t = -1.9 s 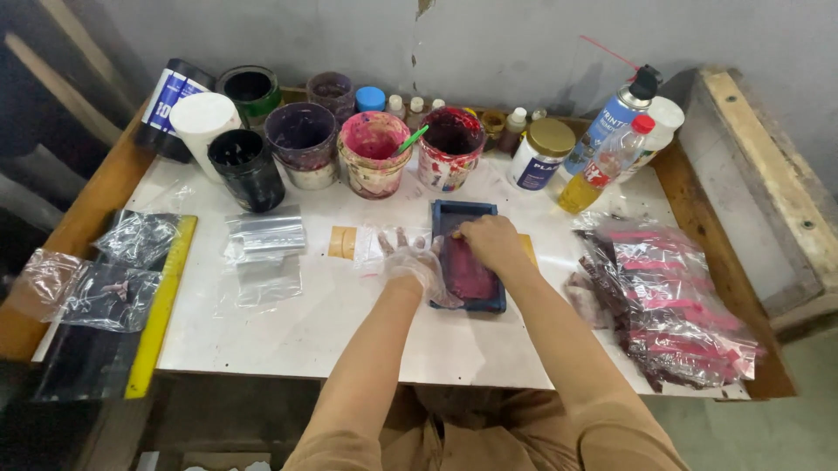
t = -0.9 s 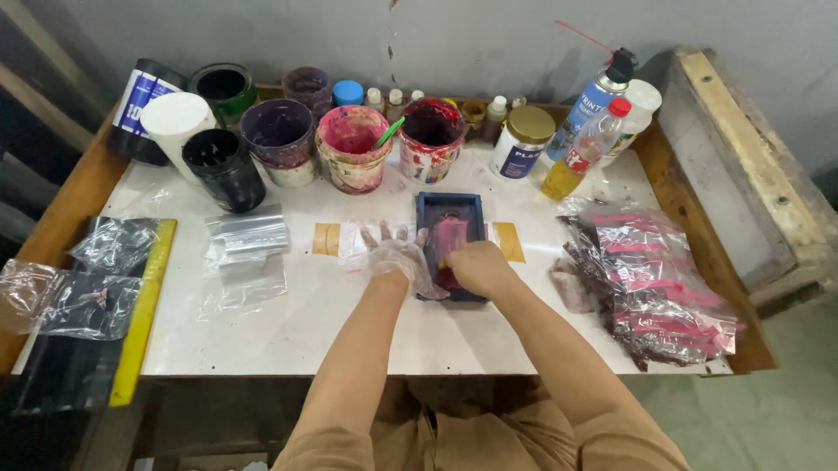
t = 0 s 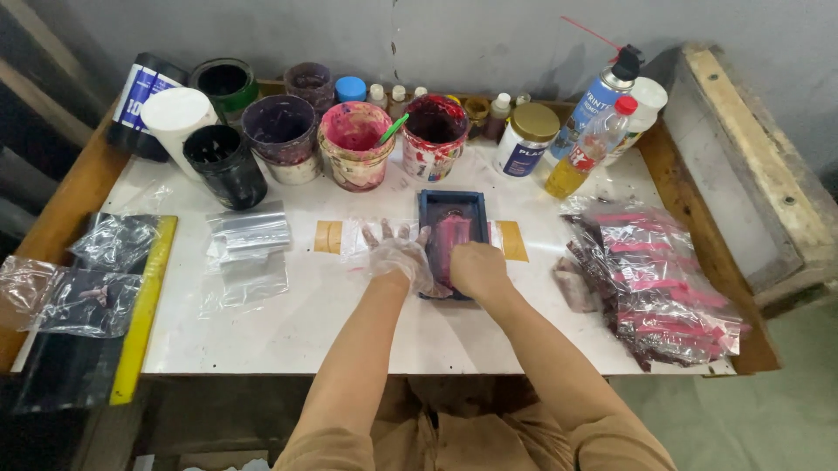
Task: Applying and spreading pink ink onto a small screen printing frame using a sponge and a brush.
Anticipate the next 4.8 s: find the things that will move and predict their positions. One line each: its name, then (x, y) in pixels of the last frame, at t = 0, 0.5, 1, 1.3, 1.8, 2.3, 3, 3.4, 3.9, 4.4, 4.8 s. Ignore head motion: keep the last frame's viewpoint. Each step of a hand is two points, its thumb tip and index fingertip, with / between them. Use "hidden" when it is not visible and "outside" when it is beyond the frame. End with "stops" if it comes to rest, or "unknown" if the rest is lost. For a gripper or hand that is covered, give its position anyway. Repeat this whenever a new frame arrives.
yellow sponge squeegee: (451, 251) (454, 244) (454, 214) (451, 215) (447, 254) (464, 250) (471, 285) stops
left hand: (428, 268)/(431, 226) (433, 284)/(430, 227) (435, 284)/(430, 227) (434, 282)/(430, 225) (434, 284)/(429, 227) (436, 291)/(429, 231) (395, 231)/(373, 217) (392, 233)/(384, 226) (391, 238)/(386, 230) stops
right hand: (459, 266)/(463, 273) (457, 237)/(464, 242) (463, 212)/(460, 210) (462, 213)/(462, 217) (458, 259)/(457, 265) (475, 259)/(474, 258) (490, 286)/(490, 276) (489, 270)/(497, 268) stops

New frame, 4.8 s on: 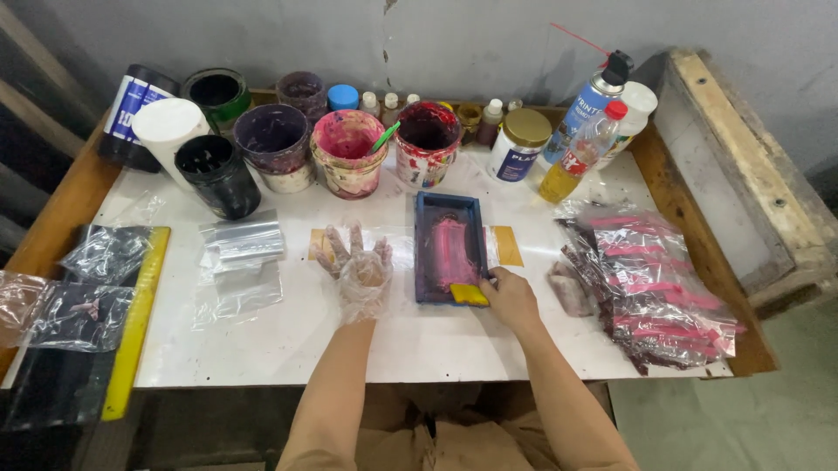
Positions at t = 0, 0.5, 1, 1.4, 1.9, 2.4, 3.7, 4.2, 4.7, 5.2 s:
small blue screen printing frame: (452, 249) (454, 246) (514, 227) (485, 231) (408, 242) stops
yellow sponge squeegee: (469, 294) (472, 294) (528, 274) (501, 283) (421, 291) (417, 287) (416, 289) (417, 288) (413, 288) (410, 282)
left hand: (391, 249)/(387, 240) (391, 248)/(387, 240) (388, 244)/(385, 238) (381, 243)/(374, 236) (373, 268)/(363, 269) (383, 270)/(364, 271) (384, 276)/(372, 268) (374, 274)/(368, 271) (351, 258)/(344, 258) (394, 279)/(380, 230)
right hand: (481, 281)/(488, 275) (483, 280)/(488, 276) (538, 269)/(538, 266) (512, 271)/(514, 270) (436, 278)/(443, 271) (430, 276)/(439, 268) (429, 279)/(439, 276) (433, 279)/(443, 275) (420, 287)/(429, 274) (420, 294)/(423, 290)

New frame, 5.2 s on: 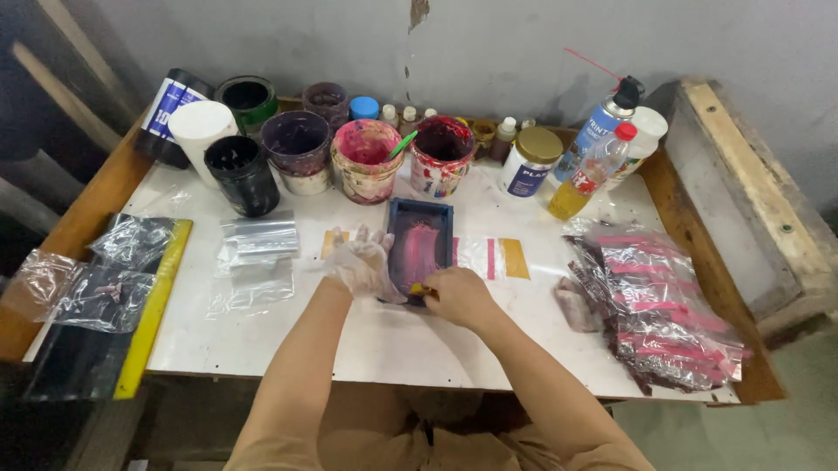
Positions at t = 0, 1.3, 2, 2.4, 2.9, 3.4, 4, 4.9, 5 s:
yellow sponge squeegee: (419, 288) (424, 266) (428, 231) (419, 226) (415, 241) (411, 275) (423, 232) (417, 240) (415, 250)
left hand: (404, 283)/(393, 236) (404, 259)/(406, 234) (403, 260)/(399, 226) (405, 259)/(402, 226) (421, 292)/(400, 234) (396, 261)/(404, 232) (396, 265)/(404, 236) (400, 291)/(398, 237) (406, 303)/(399, 240)
right hand: (428, 300)/(431, 296) (425, 271)/(432, 275) (436, 226)/(434, 223) (426, 228)/(429, 227) (426, 249)/(424, 249) (427, 284)/(422, 285) (434, 228)/(428, 225) (424, 242)/(420, 246) (425, 256)/(423, 260)

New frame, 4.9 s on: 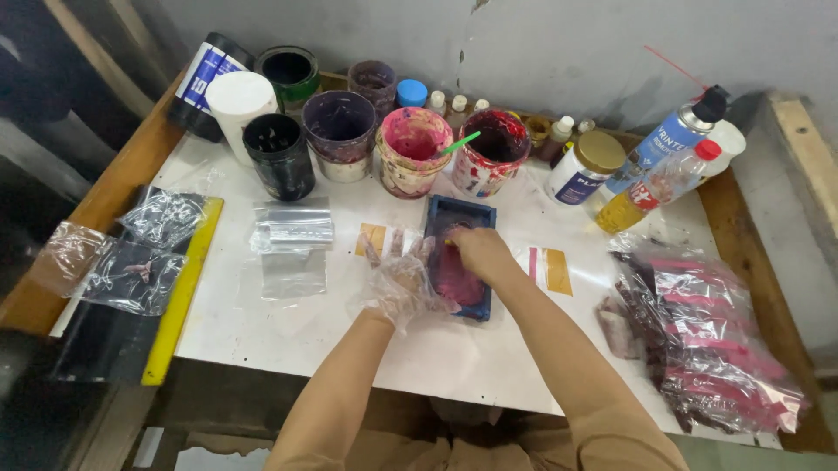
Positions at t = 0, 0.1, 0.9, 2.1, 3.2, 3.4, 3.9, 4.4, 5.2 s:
yellow sponge squeegee: (452, 241) (449, 252) (465, 258) (456, 220) (456, 254) (460, 225) (458, 222) (454, 230) (449, 280)
left hand: (435, 298)/(438, 239) (439, 311)/(437, 242) (453, 318)/(429, 236) stops
right hand: (460, 244)/(454, 247) (459, 259)/(457, 262) (473, 270)/(472, 270) (466, 222)/(460, 219) (464, 256)/(458, 254) (468, 228)/(464, 224) (467, 226)/(464, 223) (464, 233)/(461, 236) (459, 287)/(455, 289)

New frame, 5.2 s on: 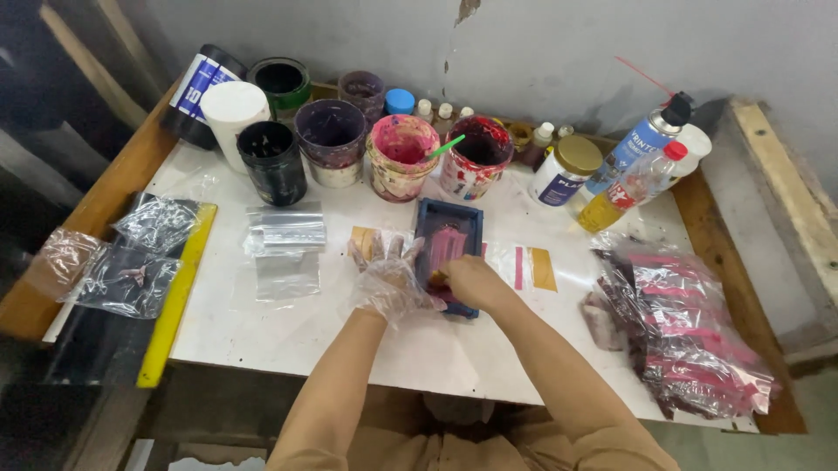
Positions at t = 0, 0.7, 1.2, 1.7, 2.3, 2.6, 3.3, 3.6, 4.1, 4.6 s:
small blue screen printing frame: (446, 258) (441, 252) (442, 251) (445, 252) (445, 251) (444, 251) (447, 250) (447, 249) (507, 236) (531, 242)
yellow sponge squeegee: (439, 277) (436, 292) (436, 292) (436, 292) (436, 292) (437, 293) (445, 292) (447, 292) (528, 286) (539, 291)
left hand: (440, 306)/(425, 237) (382, 246)/(361, 226) (397, 244)/(367, 221) (402, 246)/(366, 224) (403, 245)/(366, 222) (401, 244)/(363, 222) (403, 243)/(364, 225) (403, 243)/(365, 225) (381, 231)/(362, 223) (375, 229)/(363, 221)
right hand: (449, 283)/(445, 286) (480, 275)/(484, 268) (464, 286)/(480, 279) (467, 289)/(479, 280) (469, 292)/(478, 284) (468, 292)/(475, 284) (474, 291)/(479, 283) (473, 291)/(479, 284) (524, 289)/(521, 276) (553, 291)/(552, 284)

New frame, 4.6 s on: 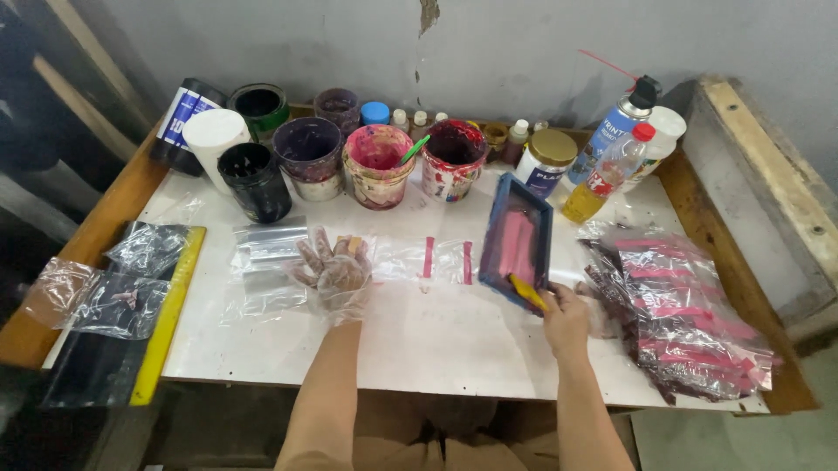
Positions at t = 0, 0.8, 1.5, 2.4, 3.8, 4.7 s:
small blue screen printing frame: (516, 243) (391, 255) (390, 260) stops
yellow sponge squeegee: (528, 292) (395, 303) stops
green-handled brush: (415, 149) (415, 149) (415, 149) (415, 149) (414, 146) (431, 167)
left hand: (359, 244)/(348, 237) (359, 287)/(354, 286) (358, 290)/(357, 286) (358, 273)/(345, 270) (356, 170)/(359, 185) (369, 191)/(371, 191)
right hand: (542, 291)/(541, 284) (410, 297)/(419, 289) (408, 299)/(417, 292) (443, 272)/(445, 262) (415, 140)/(416, 140) (435, 170)/(431, 163)

